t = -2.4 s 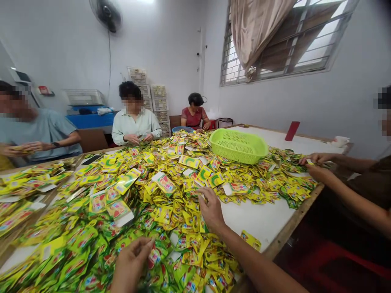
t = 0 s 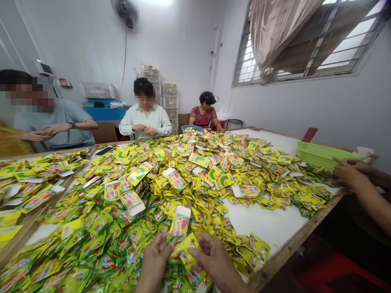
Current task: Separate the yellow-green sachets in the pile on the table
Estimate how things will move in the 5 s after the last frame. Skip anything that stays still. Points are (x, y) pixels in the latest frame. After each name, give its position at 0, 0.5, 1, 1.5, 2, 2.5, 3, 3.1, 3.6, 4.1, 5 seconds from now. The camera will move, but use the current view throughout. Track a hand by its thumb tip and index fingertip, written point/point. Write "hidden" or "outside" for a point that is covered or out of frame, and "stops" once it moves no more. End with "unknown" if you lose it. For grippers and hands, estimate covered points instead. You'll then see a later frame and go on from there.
small yellow-green carton: (180, 224) (180, 224) (181, 224) (183, 241) (183, 250) (176, 264) (174, 267) (174, 267) (176, 265) (177, 268) (182, 251)
bunch of yellow and green sachets: (188, 250) (187, 249) (201, 236) (197, 217) (198, 225) (187, 233) (184, 234) (184, 232) (186, 234) hidden hidden
left hand: (179, 238)/(174, 238) (185, 241)/(178, 237) (181, 227)/(173, 220) (183, 240)/(177, 239) (182, 242)/(178, 239) (187, 251)/(187, 242) (188, 257)/(191, 241) (188, 256)/(191, 243) (187, 252)/(185, 242) (186, 252)/(188, 252) (187, 265)/(187, 249)
right hand: (188, 248)/(197, 252) (181, 257)/(182, 248) (201, 234)/(198, 236) (201, 218)/(203, 218) (199, 223)/(204, 230) (185, 237)/(186, 229) (185, 235)/(190, 231) (184, 233)/(190, 229) (183, 240)/(192, 239) (187, 242)/(193, 259) (180, 245)/(182, 252)

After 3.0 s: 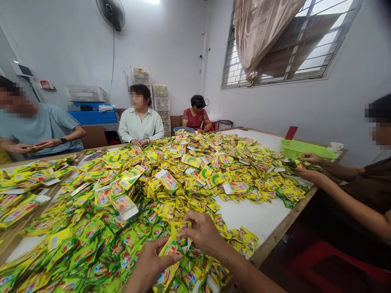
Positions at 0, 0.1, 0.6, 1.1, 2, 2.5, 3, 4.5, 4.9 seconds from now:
small yellow-green carton: (168, 264) (168, 264) (169, 262) (170, 265) (175, 249) (123, 238) hidden hidden hidden
small yellow-green carton: (125, 207) (125, 207) (125, 207) (125, 207) (125, 207) (125, 207) (125, 207) (126, 209) (123, 227)
left hand: (181, 254)/(184, 239) (181, 253)/(184, 241) (180, 250)/(179, 241) (179, 249)/(182, 250) (181, 262)/(181, 247) (145, 238)/(142, 242) unknown
right hand: (179, 234)/(184, 230) (178, 232)/(183, 228) (177, 239)/(186, 237) (181, 241)/(187, 256) (174, 245)/(176, 251) (183, 206)/(181, 201) (191, 190)/(187, 189) (171, 218)/(170, 212) (172, 217)/(171, 212)

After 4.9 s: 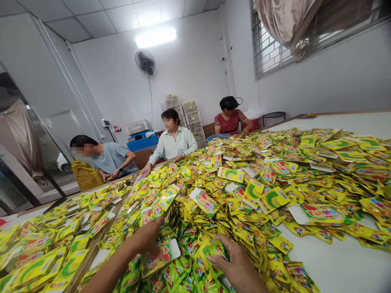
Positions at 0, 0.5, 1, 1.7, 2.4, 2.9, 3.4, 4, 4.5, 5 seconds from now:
small yellow-green carton: (160, 258) (182, 261) (198, 291) outside (195, 292) (200, 292) hidden hidden hidden hidden
bunch of yellow and green sachets: (215, 254) (215, 241) (215, 261) (213, 261) (206, 261) hidden hidden hidden hidden hidden
left hand: (162, 259)/(165, 230) (187, 264)/(184, 264) (200, 281)/(202, 279) (203, 278)/(204, 276) (195, 274)/(197, 268) (198, 273)/(203, 273) unknown
right hand: (212, 256)/(211, 248) (217, 239)/(219, 233) (218, 266)/(213, 254) (210, 266)/(220, 270) (208, 267)/(215, 265) outside (222, 227)/(218, 230) (228, 219)/(227, 217) (208, 254)/(219, 256) unknown

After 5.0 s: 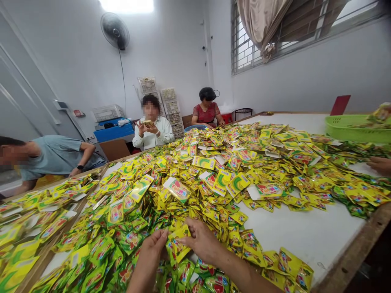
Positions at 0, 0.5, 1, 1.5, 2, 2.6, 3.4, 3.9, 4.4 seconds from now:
small yellow-green carton: (177, 189) (177, 189) (175, 187) (178, 244) (175, 254) (174, 252) (172, 255) (162, 261) hidden
bunch of yellow and green sachets: (178, 243) (195, 217) (198, 209) (192, 220) (188, 228) (183, 229) hidden hidden hidden
left hand: (172, 230)/(172, 241) (180, 202)/(175, 207) (183, 190)/(177, 197) (177, 243)/(176, 244) (172, 245)/(174, 244) (178, 246)/(175, 241) (174, 242)/(176, 239) (163, 250)/(161, 249) (125, 239)/(120, 248)

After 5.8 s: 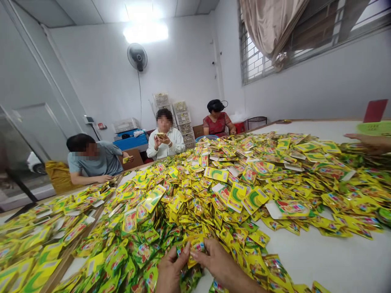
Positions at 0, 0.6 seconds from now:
bunch of yellow and green sachets: (194, 251) (200, 235)
left hand: (189, 245)/(191, 244) (160, 202)/(155, 195)
right hand: (191, 251)/(188, 246) (200, 232)/(199, 231)

